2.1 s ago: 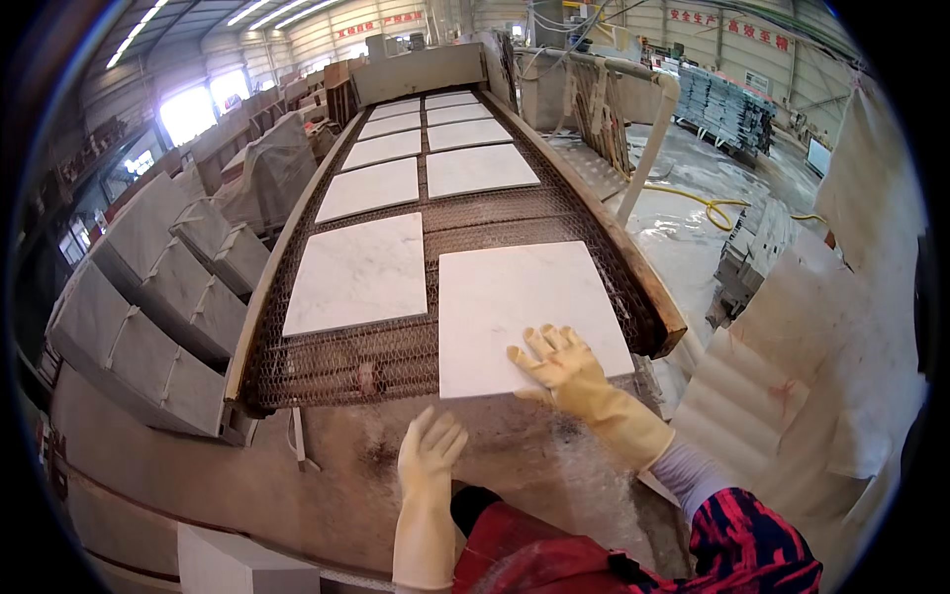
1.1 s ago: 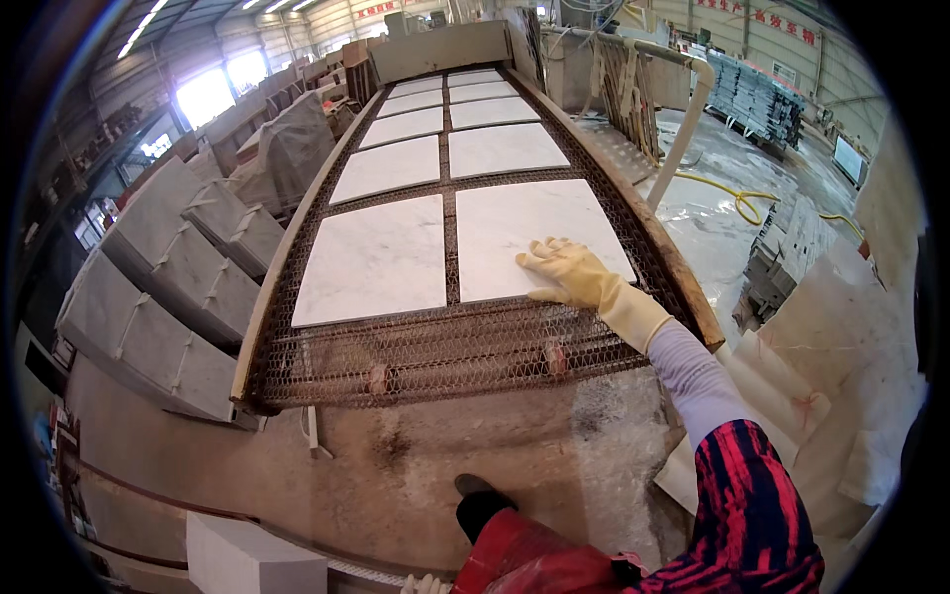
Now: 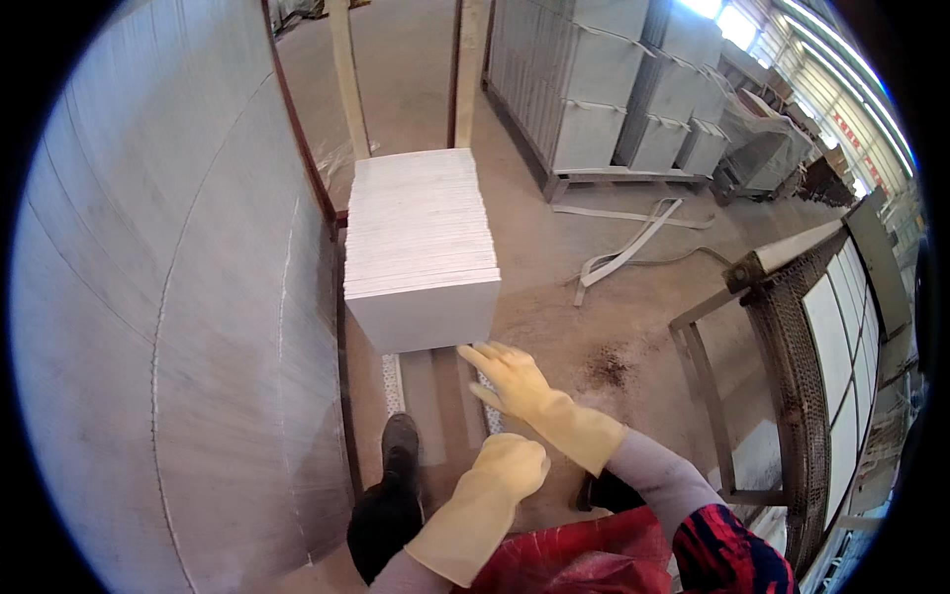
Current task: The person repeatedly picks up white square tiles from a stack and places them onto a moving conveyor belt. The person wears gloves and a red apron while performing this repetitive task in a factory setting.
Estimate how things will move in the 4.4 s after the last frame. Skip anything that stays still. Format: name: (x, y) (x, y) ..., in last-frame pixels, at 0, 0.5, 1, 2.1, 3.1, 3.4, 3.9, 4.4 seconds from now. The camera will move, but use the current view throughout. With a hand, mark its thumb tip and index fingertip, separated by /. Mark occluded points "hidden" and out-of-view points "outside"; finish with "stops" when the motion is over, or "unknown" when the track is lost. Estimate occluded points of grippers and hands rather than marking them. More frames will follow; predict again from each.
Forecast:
white square marble tile: (425, 316) (425, 316) (423, 320) (453, 393) (759, 410) (769, 399) (777, 388) (781, 394)
left hand: (547, 460)/(528, 463) (522, 480)/(521, 482) (526, 482)/(527, 481) (506, 462)/(505, 464) (679, 366)/(693, 366) (723, 340)/(733, 344) (749, 333)/(752, 333) (750, 348)/(751, 348)
right hand: (478, 384)/(470, 350) (431, 325)/(414, 286) (434, 330)/(414, 293) (474, 400)/(481, 389) (805, 474)/(791, 460) (804, 456)/(791, 442) (802, 440)/(785, 431) (800, 447)/(783, 436)

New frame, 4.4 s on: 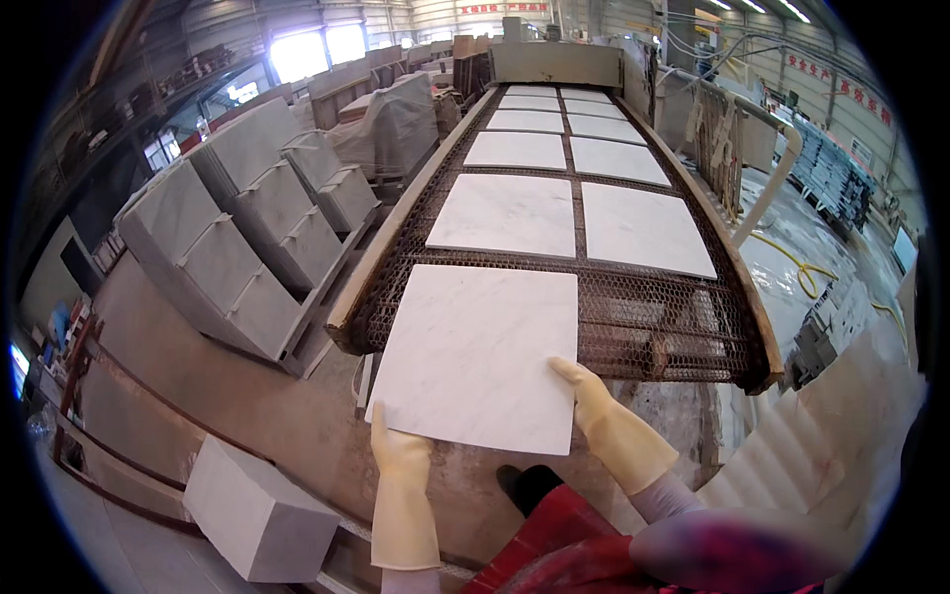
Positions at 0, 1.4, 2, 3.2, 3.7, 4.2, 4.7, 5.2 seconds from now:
white square marble tile: (482, 355) (486, 342) (494, 313) stops
white square marble tile: (294, 544) (294, 544) (294, 544) (294, 544) (294, 550) (330, 565) (407, 551) (474, 445)
left hand: (377, 404)/(397, 384) outside/(344, 586) (395, 587)/(389, 577) (394, 573)/(398, 584) (406, 570)/(407, 576) (396, 569)/(397, 570) (376, 581)/(378, 593) (403, 547)/(419, 527)
right hand: (554, 358)/(538, 364) (556, 406)/(526, 417) (502, 461)/(482, 455) (284, 544)/(258, 533) (290, 541)/(267, 538) (332, 552)/(332, 552) (413, 561)/(412, 544) (569, 503)/(555, 486)

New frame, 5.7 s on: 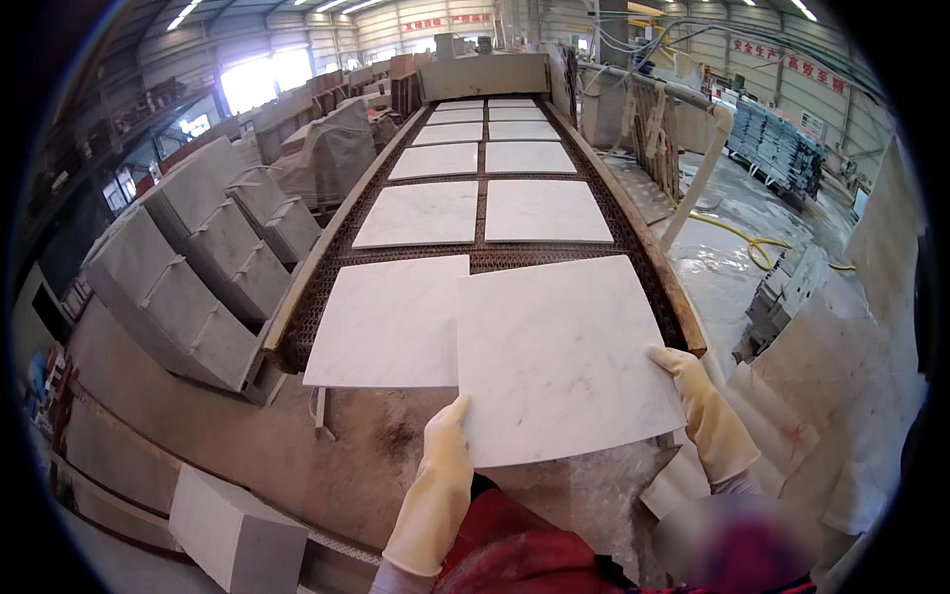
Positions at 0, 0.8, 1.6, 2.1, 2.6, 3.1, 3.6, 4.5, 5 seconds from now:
white square marble tile: (393, 319) (393, 319) (394, 317) (397, 312) (394, 311) (396, 308) (390, 297) stops
white square marble tile: (564, 361) (567, 354) (565, 342) (564, 314) (560, 312) (560, 307) (558, 306) (560, 306) (537, 292)
left hand: (465, 397)/(479, 402) (469, 375)/(489, 382) (398, 376)/(407, 377) (406, 378)/(425, 382) (408, 371)/(419, 370) (431, 364)/(446, 370) (477, 368)/(493, 378) (469, 359)/(495, 366) (480, 367)/(512, 376)
right hand: (652, 348)/(639, 357) (595, 415)/(587, 376) (564, 420)/(544, 378) (558, 382)/(538, 345) (555, 379)/(537, 341) (557, 373)/(537, 337) (619, 340)/(633, 315) (646, 337)/(648, 322) (619, 349)/(628, 323)

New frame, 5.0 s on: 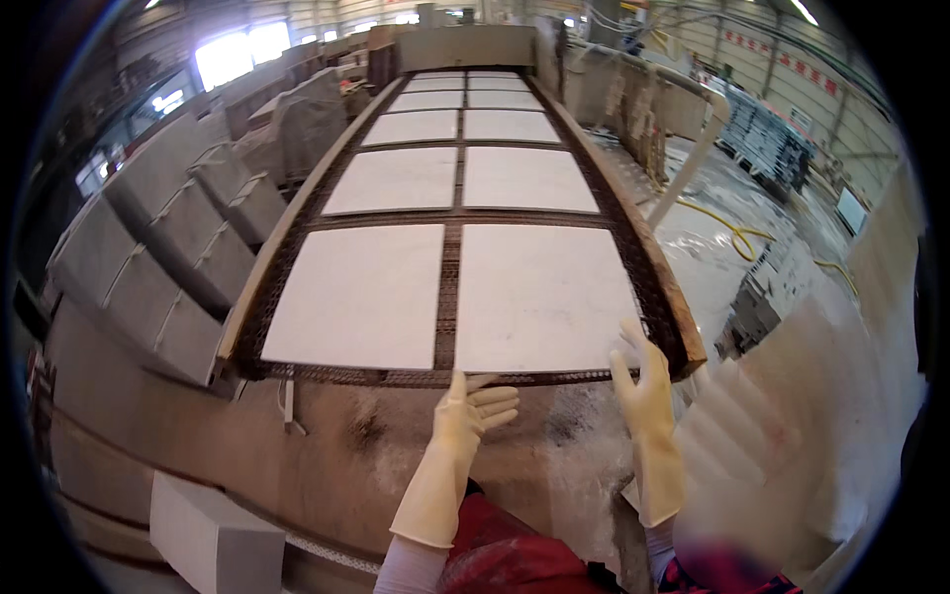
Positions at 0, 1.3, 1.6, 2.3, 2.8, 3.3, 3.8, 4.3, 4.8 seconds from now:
white square marble tile: (242, 564) (242, 564) (242, 564) (248, 564) (246, 564) (249, 567) (272, 574) (318, 561) (416, 503)
left hand: (458, 371)/(494, 380) (328, 583)/(337, 587) outside (343, 593)/(348, 590) (353, 588)/(355, 583) (354, 590)/(356, 585) outside/(353, 590) outside (345, 580)/(363, 562)
right hand: (620, 357)/(630, 327) (267, 573)/(246, 561) (236, 565)/(210, 557) (244, 559)/(220, 558) (240, 556)/(222, 560) (241, 561)/(227, 564) (257, 562)/(257, 559) (306, 577)/(308, 558) (471, 592)/(464, 568)

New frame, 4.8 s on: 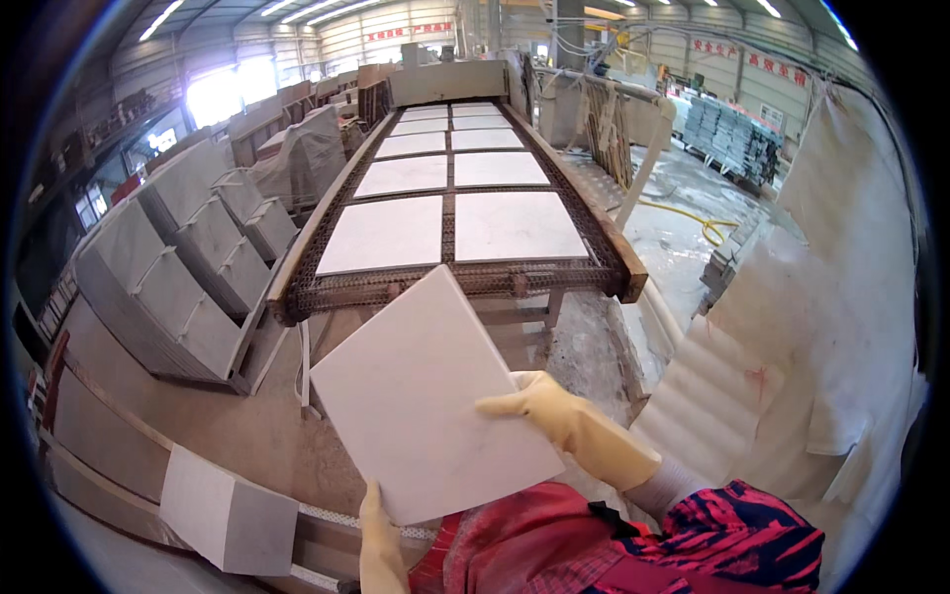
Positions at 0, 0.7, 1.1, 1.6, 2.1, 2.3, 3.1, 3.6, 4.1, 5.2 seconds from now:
white square marble tile: (433, 398) (544, 353) (536, 347) (537, 348) (540, 344) (538, 345) (544, 334) (542, 332) stops
left hand: (372, 481)/(387, 473) (451, 388)/(458, 394) (450, 383)/(459, 390) (456, 380)/(465, 391) (461, 374)/(471, 386) (454, 383)/(469, 392) (319, 540)/(329, 534) (362, 543)/(362, 542) (372, 552)/(373, 559) (373, 552)/(371, 552)
right hand: (480, 408)/(474, 401) (609, 343)/(590, 350) (601, 341)/(585, 349) (580, 402)/(576, 389) (558, 424)/(551, 407) (545, 417)/(550, 398) (572, 376)/(572, 373) (576, 373)/(571, 371) (577, 368)/(566, 366) (572, 370)/(560, 368)

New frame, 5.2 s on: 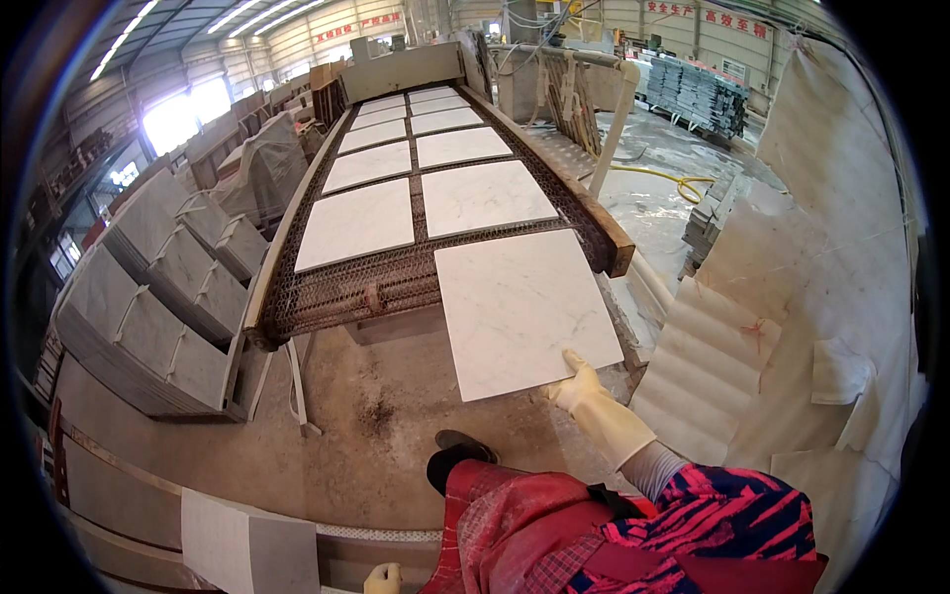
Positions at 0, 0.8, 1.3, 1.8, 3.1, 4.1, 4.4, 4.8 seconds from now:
white square marble tile: (524, 312) (524, 308) (524, 306) (523, 306) (523, 297) (522, 288) stops

